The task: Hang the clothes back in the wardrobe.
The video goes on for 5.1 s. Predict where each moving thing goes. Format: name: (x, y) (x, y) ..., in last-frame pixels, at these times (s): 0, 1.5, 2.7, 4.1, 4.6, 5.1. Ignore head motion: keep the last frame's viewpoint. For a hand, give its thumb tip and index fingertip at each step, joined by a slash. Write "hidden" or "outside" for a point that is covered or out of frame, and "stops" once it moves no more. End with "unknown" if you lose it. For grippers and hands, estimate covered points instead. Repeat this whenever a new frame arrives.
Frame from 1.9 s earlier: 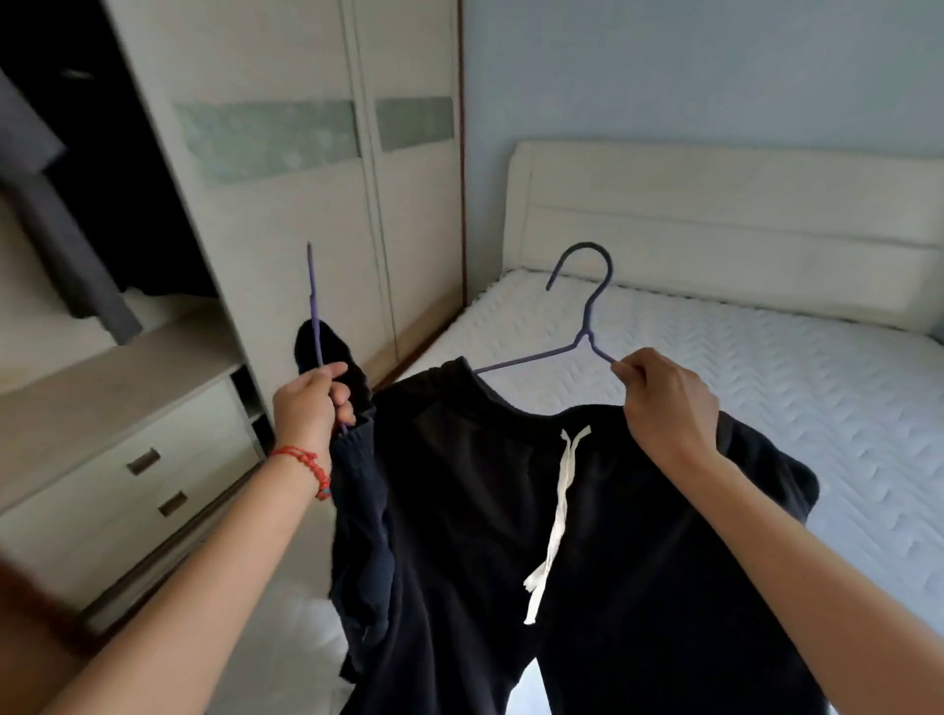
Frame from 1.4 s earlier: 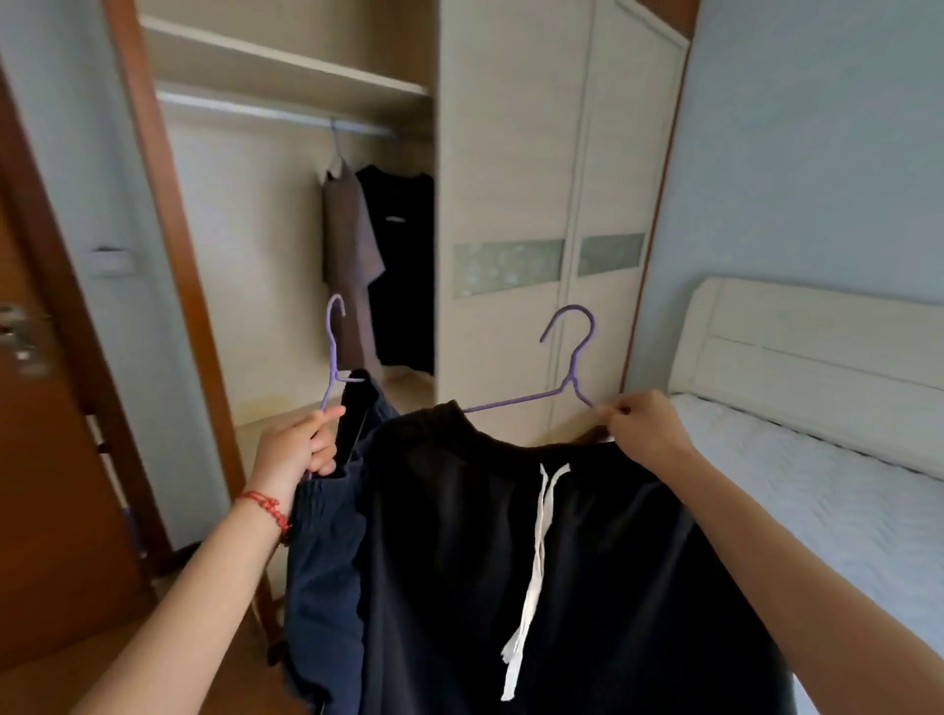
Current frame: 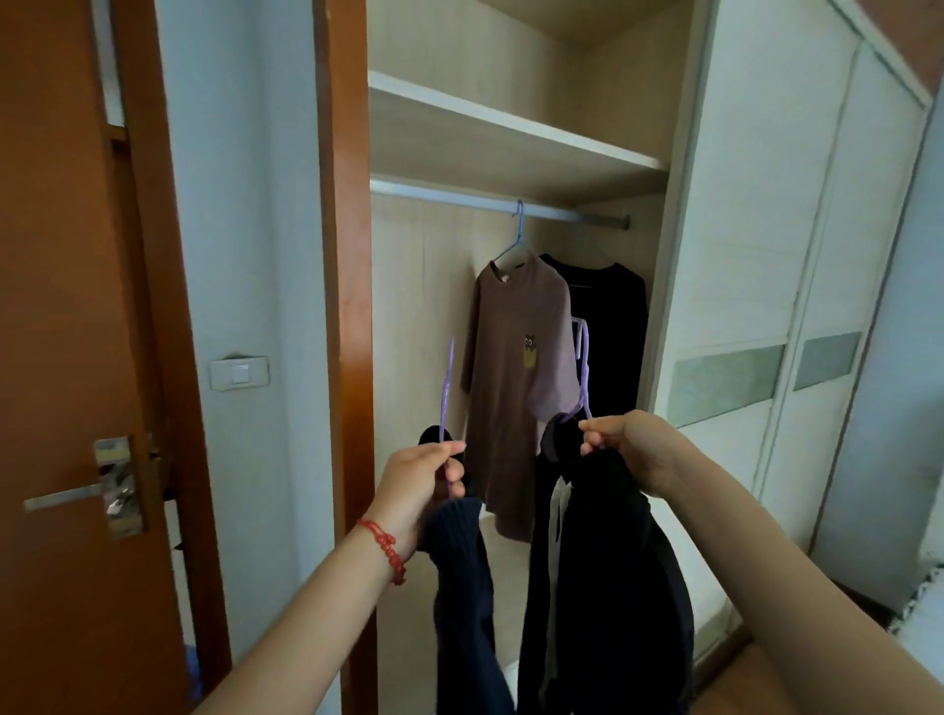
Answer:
navy shorts on purple hanger: (463, 597) (479, 361) (421, 308) (421, 320) (394, 324) (400, 325)
black drawstring pants on purple hanger: (605, 582) (549, 376) (476, 316) (465, 332) (452, 331) (465, 332)
left hand: (447, 443)/(469, 447) (455, 310)/(461, 310) (400, 241)/(402, 236) (393, 249)/(399, 242) (368, 250)/(379, 242) (380, 245)/(386, 245)
right hand: (580, 430)/(573, 434) (519, 290)/(511, 288) (470, 244)/(469, 243) (460, 245)/(466, 253) (452, 249)/(461, 257) (465, 247)/(468, 256)

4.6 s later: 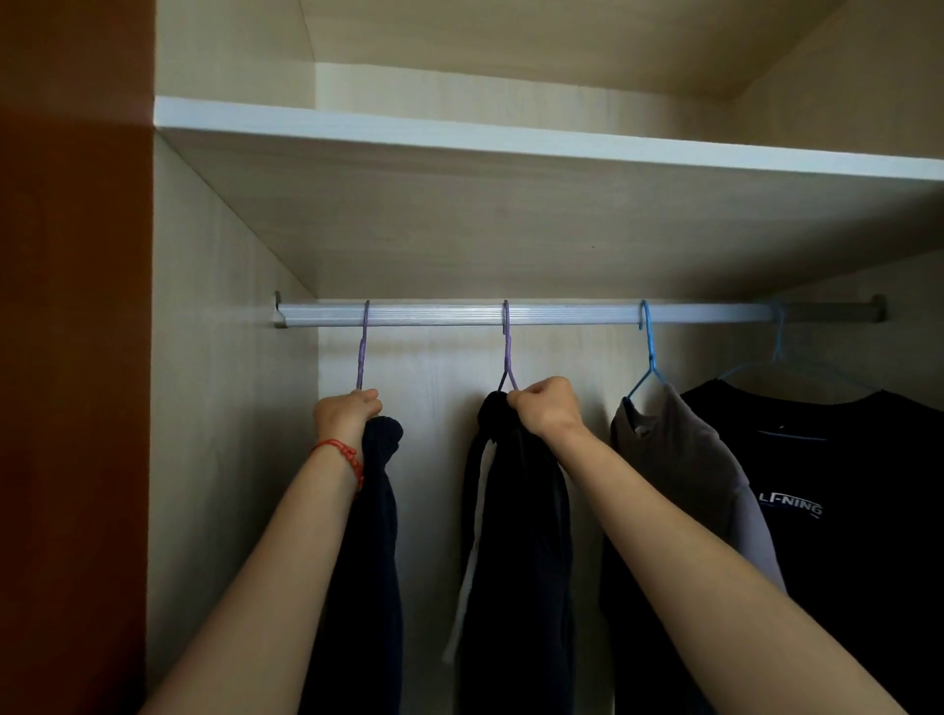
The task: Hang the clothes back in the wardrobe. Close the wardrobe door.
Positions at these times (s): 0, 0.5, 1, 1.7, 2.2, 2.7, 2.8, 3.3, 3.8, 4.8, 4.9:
navy shorts on purple hanger: (363, 575) (378, 576) (406, 575) (462, 486) (462, 486) (462, 486) (462, 486) (462, 486) (462, 486) hidden hidden
black drawstring pants on purple hanger: (518, 560) (546, 561) (549, 569) (572, 628) (572, 628) (572, 628) (572, 628) (572, 628) hidden hidden hidden
left hand: (368, 413)/(375, 401) (383, 405)/(398, 402) (384, 382)/(392, 400) (586, 409)/(568, 385) (742, 253)/(749, 209) (657, 251)/(661, 165) (661, 251)/(662, 164) (677, 280)/(663, 210) (353, 417)/(389, 221) outside outside
right hand: (513, 397)/(524, 415) (538, 393)/(544, 409) (542, 396)/(548, 418) (679, 419)/(667, 387) outside outside outside outside (698, 707)/(836, 672) outside outside

